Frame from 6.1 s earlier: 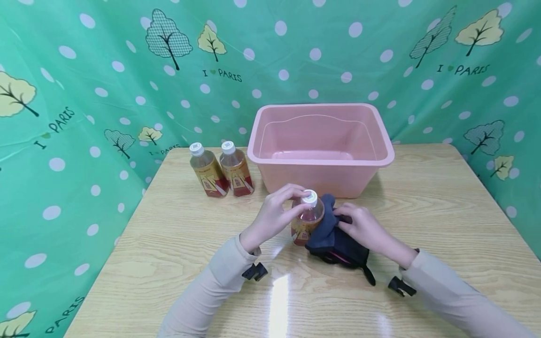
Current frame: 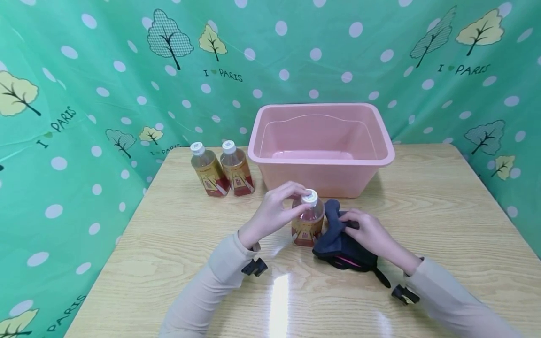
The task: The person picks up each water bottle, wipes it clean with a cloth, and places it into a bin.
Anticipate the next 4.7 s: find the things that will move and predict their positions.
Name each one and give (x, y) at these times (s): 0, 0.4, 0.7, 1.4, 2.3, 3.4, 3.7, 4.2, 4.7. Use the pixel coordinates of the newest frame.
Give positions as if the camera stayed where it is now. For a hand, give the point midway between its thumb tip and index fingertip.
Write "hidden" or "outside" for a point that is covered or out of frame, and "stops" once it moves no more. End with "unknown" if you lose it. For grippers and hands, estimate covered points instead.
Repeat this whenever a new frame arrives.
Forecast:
dark gray cloth: (341, 240) (341, 240) (341, 240) (342, 240) (342, 240) (336, 228) (333, 225) (328, 227) (330, 233)
right hand: (340, 227) (342, 227) (344, 226) (345, 226) (344, 226) (340, 214) (335, 211) (331, 213) (329, 219)

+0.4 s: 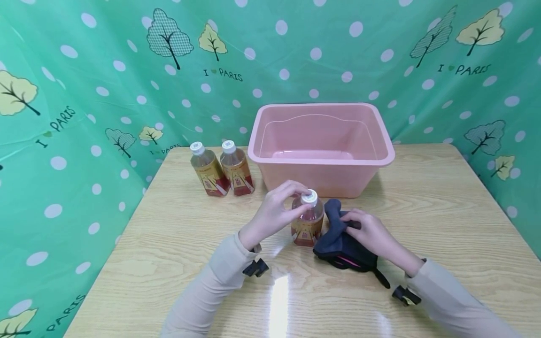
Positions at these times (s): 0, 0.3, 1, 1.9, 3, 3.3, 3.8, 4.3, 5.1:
dark gray cloth: (341, 240) (341, 240) (342, 240) (342, 240) (336, 228) (333, 225) (328, 227) (330, 234) (332, 241)
right hand: (342, 227) (343, 226) (345, 226) (343, 226) (340, 214) (335, 211) (331, 213) (329, 219) (327, 228)

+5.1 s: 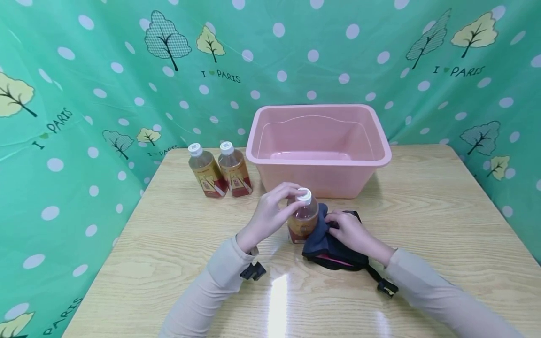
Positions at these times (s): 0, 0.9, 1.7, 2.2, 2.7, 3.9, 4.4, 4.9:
dark gray cloth: (330, 241) (327, 227) (326, 231) (328, 238) (329, 241) (327, 227) (330, 233) (331, 236)
right hand: (325, 228) (329, 213) (327, 218) (325, 224) (325, 227) (327, 215) (325, 220) (323, 222)

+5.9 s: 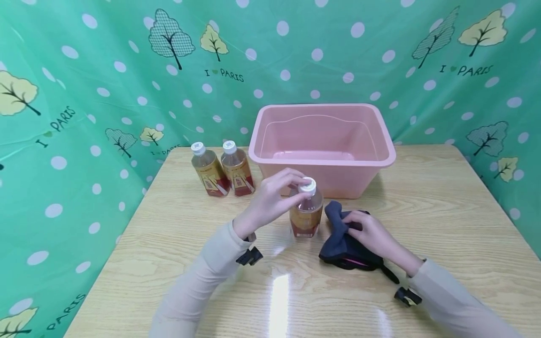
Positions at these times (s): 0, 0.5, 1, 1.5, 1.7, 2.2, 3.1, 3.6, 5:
bottle of tea with white cap: (306, 210) (311, 185) (321, 154) (342, 128) (349, 116) (352, 112) (354, 142) (353, 149) (351, 154)
left hand: (308, 191) (312, 159) (327, 115) (353, 78) (361, 66) (365, 70) (363, 116) (360, 129) (357, 141)

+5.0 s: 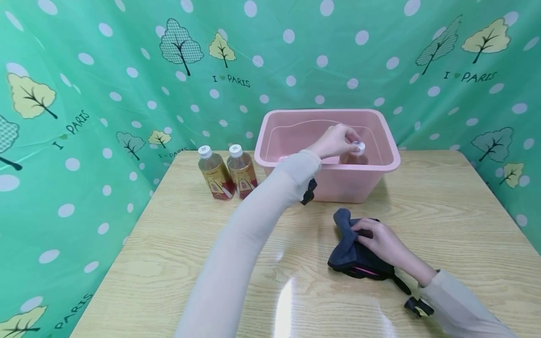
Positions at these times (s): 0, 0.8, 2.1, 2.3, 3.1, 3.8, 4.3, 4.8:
bottle of tea with white cap: (243, 174) (243, 174) (243, 174) (243, 174) (244, 174) (246, 182) (255, 193) (279, 201)
left hand: (360, 145) (329, 139) (249, 137) (241, 139) (236, 148) (237, 156) (249, 167) (278, 176)

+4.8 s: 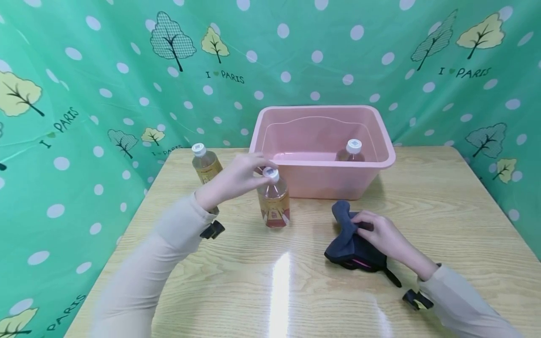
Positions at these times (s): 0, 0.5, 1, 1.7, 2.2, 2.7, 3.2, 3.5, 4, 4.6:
bottle of tea with white cap: (274, 200) (295, 210) (308, 218) (315, 224) stops
dark gray cloth: (352, 242) (351, 241) (351, 241) (348, 234) (341, 229) (340, 228) (339, 235) (340, 240) (341, 243) (339, 233)
left hand: (272, 175) (297, 186) (312, 196) (320, 204) stops
right hand: (352, 229) (354, 229) (354, 228) (352, 221) (346, 216) (343, 216) (340, 221) (337, 224) (337, 227) (342, 219)

